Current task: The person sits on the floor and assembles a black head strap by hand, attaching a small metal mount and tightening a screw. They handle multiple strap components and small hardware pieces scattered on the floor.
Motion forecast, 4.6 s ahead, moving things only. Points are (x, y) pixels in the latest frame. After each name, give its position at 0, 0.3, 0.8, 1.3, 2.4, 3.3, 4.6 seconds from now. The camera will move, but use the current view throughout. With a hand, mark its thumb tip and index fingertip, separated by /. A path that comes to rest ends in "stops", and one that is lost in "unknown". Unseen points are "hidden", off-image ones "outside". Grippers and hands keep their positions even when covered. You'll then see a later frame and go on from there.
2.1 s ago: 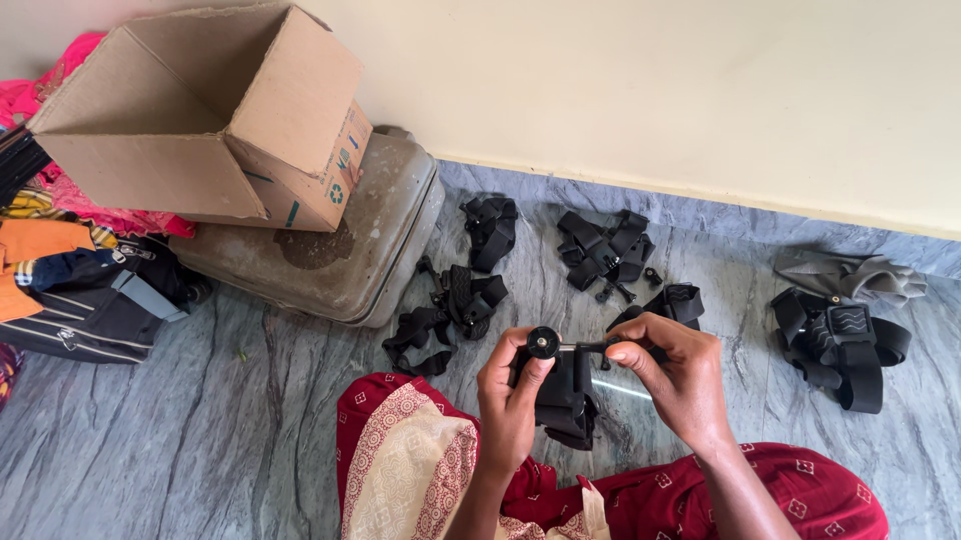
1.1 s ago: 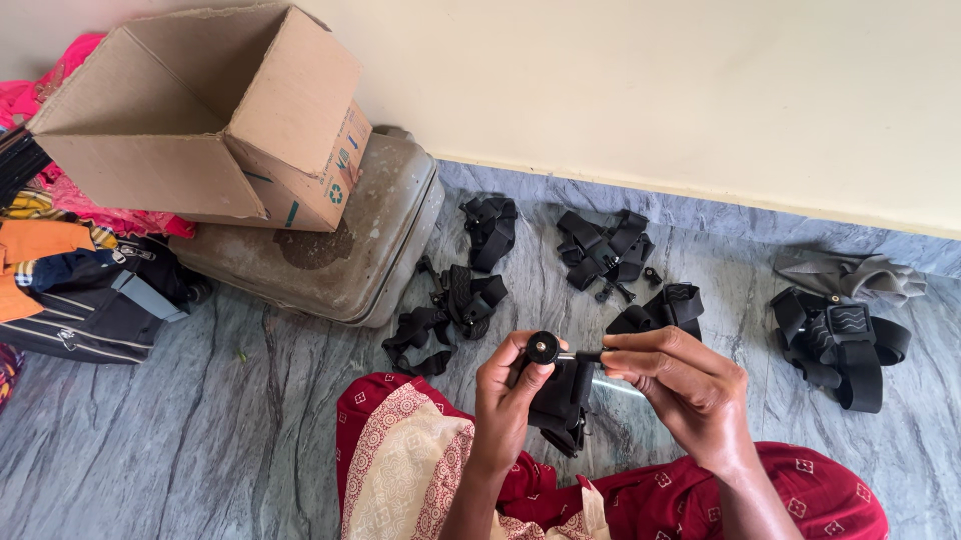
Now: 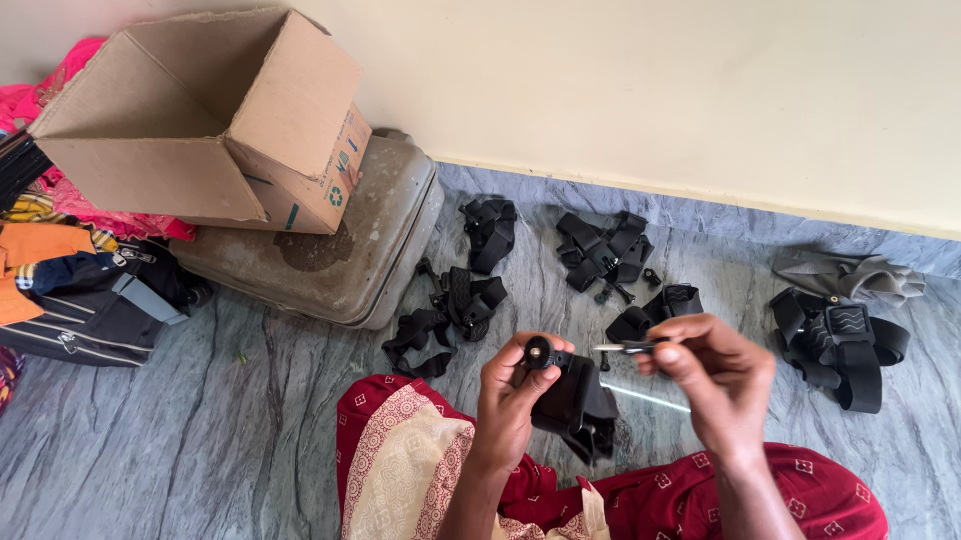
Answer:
black head strap with round mount: (571, 401) (569, 422) (572, 436) (569, 430) (563, 420) (562, 436) (565, 421)
black thumb screw with metal shaft: (631, 348) (650, 349) (652, 353) (642, 359) hidden hidden hidden
left hand: (561, 365)/(561, 351) (562, 385)/(563, 371) (559, 394)/(566, 382) (567, 397)/(565, 379) (556, 375)/(561, 359) (558, 397)/(566, 385) (547, 377)/(566, 345)
right hand: (663, 345)/(659, 335) (683, 350)/(674, 334) (686, 346)/(673, 330) (675, 355)/(664, 337) (579, 436)/(590, 374) (595, 410)/(595, 400) (599, 402)/(593, 388)

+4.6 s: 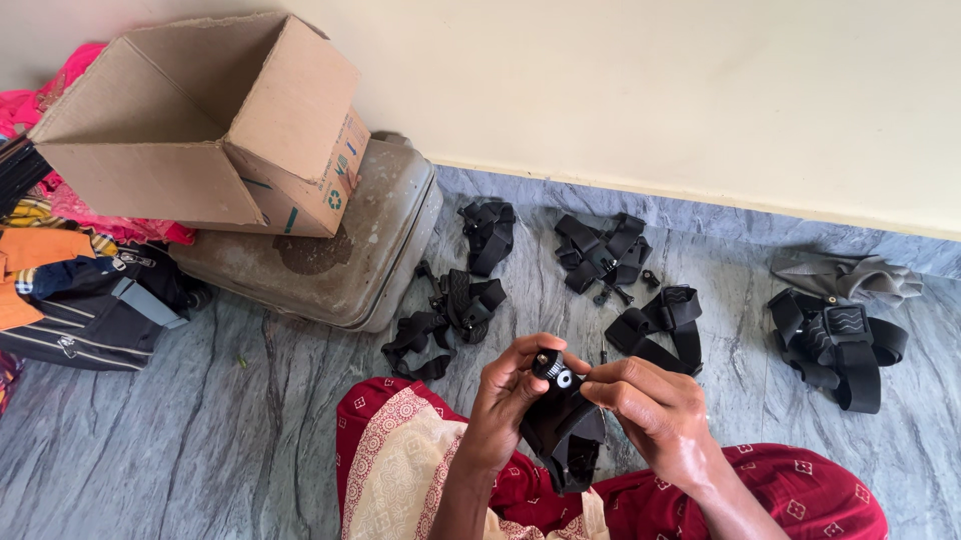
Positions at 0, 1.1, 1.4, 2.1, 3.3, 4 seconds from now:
black head strap with round mount: (563, 423) (557, 367) (603, 328) (592, 241) (599, 249) (563, 260)
left hand: (545, 379)/(564, 346) (554, 339)/(552, 324) (505, 407)/(500, 395) (517, 456)/(509, 446) (530, 432)/(518, 425) (562, 271)/(538, 228)
right hand: (598, 403)/(591, 389) (571, 352)/(562, 333) (632, 279)/(620, 278) (610, 196)/(601, 199) (631, 213)/(620, 211) (587, 234)/(587, 239)

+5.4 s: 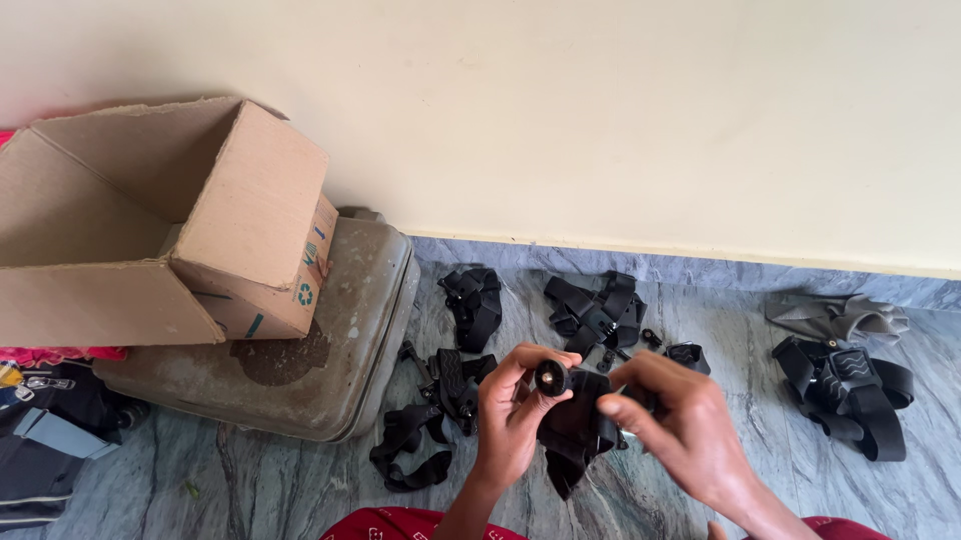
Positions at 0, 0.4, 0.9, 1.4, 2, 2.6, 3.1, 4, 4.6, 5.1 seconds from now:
black head strap with round mount: (574, 426) (591, 423) (596, 437) (591, 433) (590, 440) (584, 442) (575, 428) stops
black thumb screw with metal shaft: hidden (641, 461) (647, 466) (656, 415) (625, 393) (615, 390) (606, 385) (611, 385) (620, 392) (613, 378)
left hand: (570, 383)/(566, 366) (581, 397)/(586, 376) (587, 403)/(582, 384) (573, 392)/(574, 374) (582, 397)/(581, 383) (580, 394)/(576, 387) stops
right hand: (615, 396)/(628, 401) (610, 402)/(643, 421) (615, 400)/(649, 420) (670, 379)/(634, 378) (630, 413)/(643, 382) (638, 415)/(630, 399) (623, 408)/(622, 378) (638, 413)/(632, 388) (637, 394)/(666, 388) (638, 405)/(635, 373)

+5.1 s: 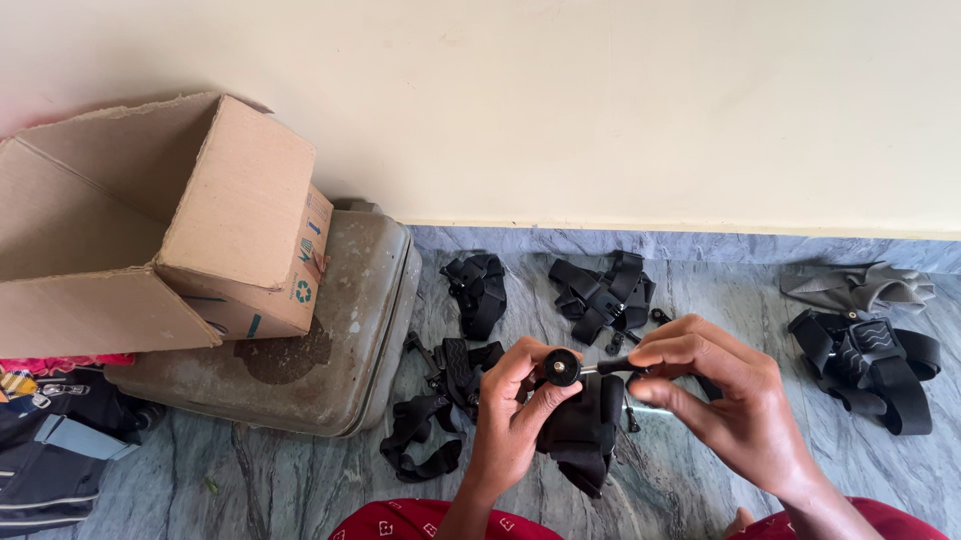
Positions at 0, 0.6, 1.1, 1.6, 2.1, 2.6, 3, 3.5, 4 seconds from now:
right hand: (644, 394)/(640, 361) (653, 383)/(643, 363) (656, 375)/(643, 360) (641, 379)/(662, 368) (648, 393)/(639, 369) (649, 386)/(642, 355) (646, 381)/(652, 360) (653, 386)/(647, 360) (638, 371)/(636, 355)

